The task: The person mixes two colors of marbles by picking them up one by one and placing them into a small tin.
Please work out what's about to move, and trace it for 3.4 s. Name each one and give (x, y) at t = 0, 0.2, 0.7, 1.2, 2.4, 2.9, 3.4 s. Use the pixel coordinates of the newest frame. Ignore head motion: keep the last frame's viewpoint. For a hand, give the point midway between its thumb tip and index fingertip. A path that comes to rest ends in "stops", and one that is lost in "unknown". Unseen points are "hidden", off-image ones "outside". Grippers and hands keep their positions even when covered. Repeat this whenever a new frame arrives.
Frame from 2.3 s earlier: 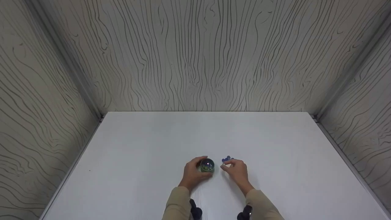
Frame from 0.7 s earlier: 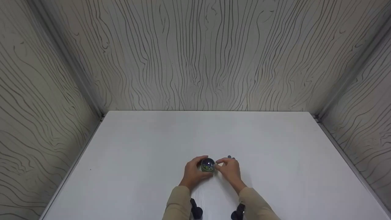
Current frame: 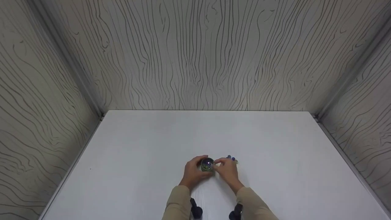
right hand: (217, 170) (217, 170) (217, 170) (216, 171) (221, 170) (225, 170) (229, 170)

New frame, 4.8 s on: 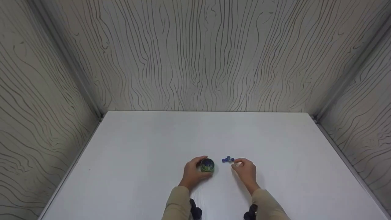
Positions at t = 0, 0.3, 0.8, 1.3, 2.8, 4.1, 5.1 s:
pale green glass marble: (235, 163) (235, 163) (235, 163) (235, 163) (234, 163) (229, 167) (222, 168)

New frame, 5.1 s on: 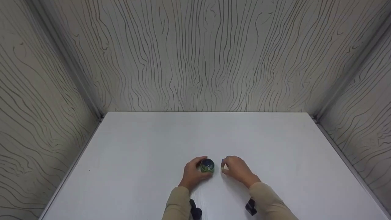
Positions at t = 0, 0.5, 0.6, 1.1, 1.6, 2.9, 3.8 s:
pale green glass marble: (222, 169) (219, 167) (218, 167) (212, 163) (211, 163) hidden hidden
right hand: (227, 174) (223, 172) (222, 172) (217, 169) stops

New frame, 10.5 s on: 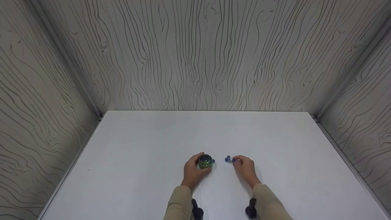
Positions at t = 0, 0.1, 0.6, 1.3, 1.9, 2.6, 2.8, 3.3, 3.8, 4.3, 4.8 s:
dark blue glass marble: (234, 160) (234, 160) (235, 160) (234, 160) (233, 158) (229, 158) (227, 158) (223, 159) (220, 160) (218, 159) (216, 160)
right hand: (239, 166) (239, 166) (239, 166) (239, 166) (237, 164) (233, 164) (232, 163) (227, 165) (225, 165) (222, 165) (220, 165)

